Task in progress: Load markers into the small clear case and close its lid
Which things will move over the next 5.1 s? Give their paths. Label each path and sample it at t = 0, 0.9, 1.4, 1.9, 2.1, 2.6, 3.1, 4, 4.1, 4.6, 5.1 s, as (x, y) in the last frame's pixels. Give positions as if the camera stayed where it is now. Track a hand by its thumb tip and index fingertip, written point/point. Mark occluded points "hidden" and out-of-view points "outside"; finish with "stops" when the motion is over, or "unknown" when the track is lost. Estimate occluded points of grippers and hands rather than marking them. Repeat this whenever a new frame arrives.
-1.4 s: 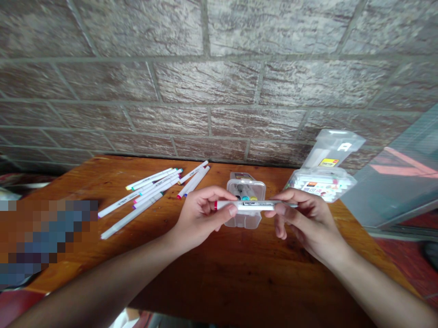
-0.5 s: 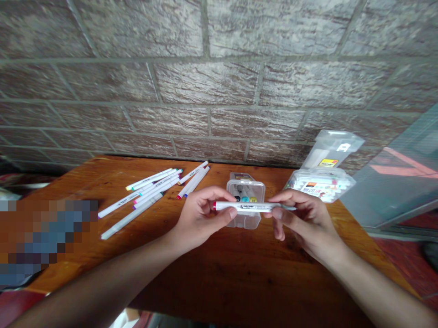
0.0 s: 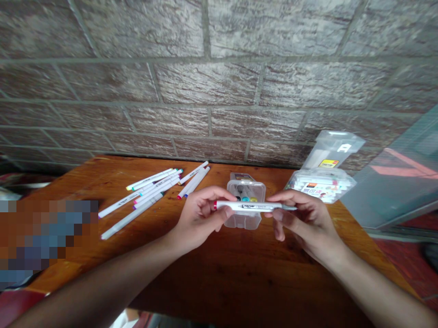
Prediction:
left hand: (237, 208)/(236, 203) (221, 200)/(235, 197) (220, 192)/(234, 195) (234, 205)/(238, 201) (241, 214)/(240, 204) (242, 214)/(239, 204) (242, 214)/(240, 205) (243, 212)/(239, 204) (242, 209)/(239, 203) (227, 195)/(237, 198) (223, 196)/(235, 196)
right hand: (272, 211)/(268, 202) (273, 208)/(269, 204) (274, 203)/(268, 217) (271, 208)/(268, 204) (270, 208)/(268, 203) (270, 208)/(268, 204) (271, 208)/(269, 204) (269, 212)/(268, 204) (270, 209)/(268, 205) (279, 196)/(279, 209) (279, 197)/(280, 211)

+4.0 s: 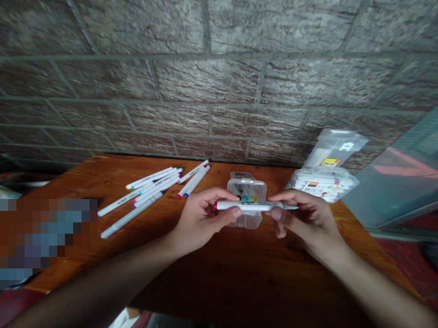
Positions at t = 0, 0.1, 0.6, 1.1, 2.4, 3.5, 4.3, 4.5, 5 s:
white marker with red cap: (254, 206) (255, 206) (260, 202) (259, 202) (247, 217) (247, 221) (246, 216) stops
left hand: (244, 212)/(239, 203) (243, 209)/(240, 202) (227, 194)/(238, 197) (224, 195)/(235, 195) (234, 215)/(238, 207) (244, 222)/(238, 221) (236, 213)/(235, 206) (237, 216)/(237, 206) (243, 220)/(250, 206)
right hand: (270, 211)/(269, 204) (272, 209)/(269, 205) (280, 195)/(280, 208) (280, 197)/(281, 210) (259, 228)/(257, 222) (255, 236)/(252, 231) (260, 229)/(254, 221) (259, 229)/(255, 221) (256, 232)/(253, 225)

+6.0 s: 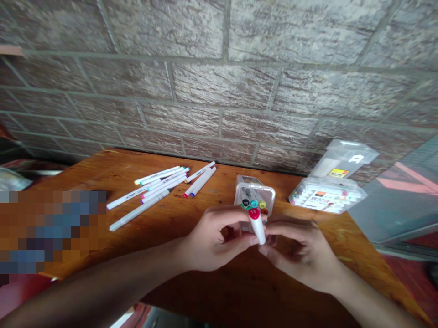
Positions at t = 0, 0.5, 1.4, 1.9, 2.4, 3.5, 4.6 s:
white marker with red cap: (259, 230) (276, 255) (278, 261) (276, 260) (275, 257) stops
left hand: (257, 240)/(264, 230) (269, 264)/(278, 244) (267, 257)/(271, 243) (266, 256)/(271, 245) (267, 257)/(271, 245) stops

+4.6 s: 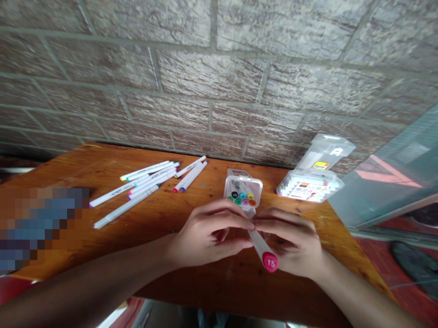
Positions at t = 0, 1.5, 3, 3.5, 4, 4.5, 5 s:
white marker with red cap: (259, 242) (258, 242) (243, 232) (249, 240) stops

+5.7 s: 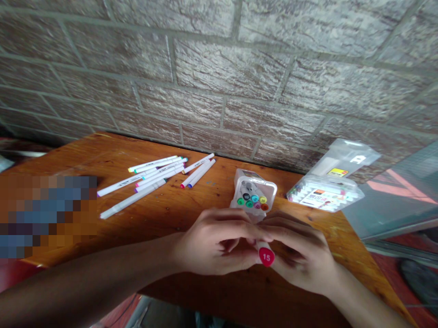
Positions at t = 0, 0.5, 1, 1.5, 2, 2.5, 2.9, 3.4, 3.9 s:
white marker with red cap: (264, 249) (263, 248) (262, 249) (262, 249) (262, 249) (256, 232) (257, 235) (259, 240) (259, 242)
left hand: (268, 260)/(270, 246) (268, 259)/(270, 247) (268, 260)/(270, 246) (266, 258)/(271, 246) (266, 257)/(270, 246) (259, 243)/(261, 230) (263, 249)/(262, 237) (264, 252)/(264, 237) (265, 252)/(265, 237)

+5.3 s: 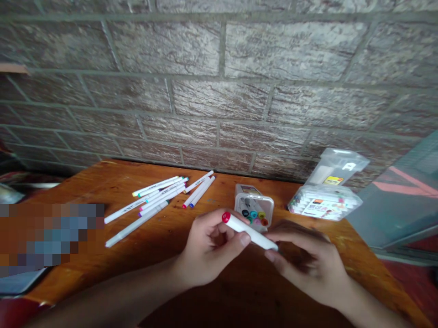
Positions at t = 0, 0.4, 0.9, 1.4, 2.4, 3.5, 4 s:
white marker with red cap: (253, 234) (260, 225) (263, 221) (263, 220) (272, 233) (277, 242) (278, 244)
left hand: (251, 238)/(249, 230) (242, 223)/(243, 219) (245, 225)/(248, 215) (243, 222)/(247, 216) (254, 245)/(255, 242) (266, 275)/(276, 270) (268, 277)/(265, 278)
right hand: (270, 252)/(264, 242) (280, 232)/(281, 224) (289, 224)/(283, 217) (287, 225)/(282, 215) (294, 226)/(289, 224) (285, 243)/(289, 232) (287, 243)/(290, 231)

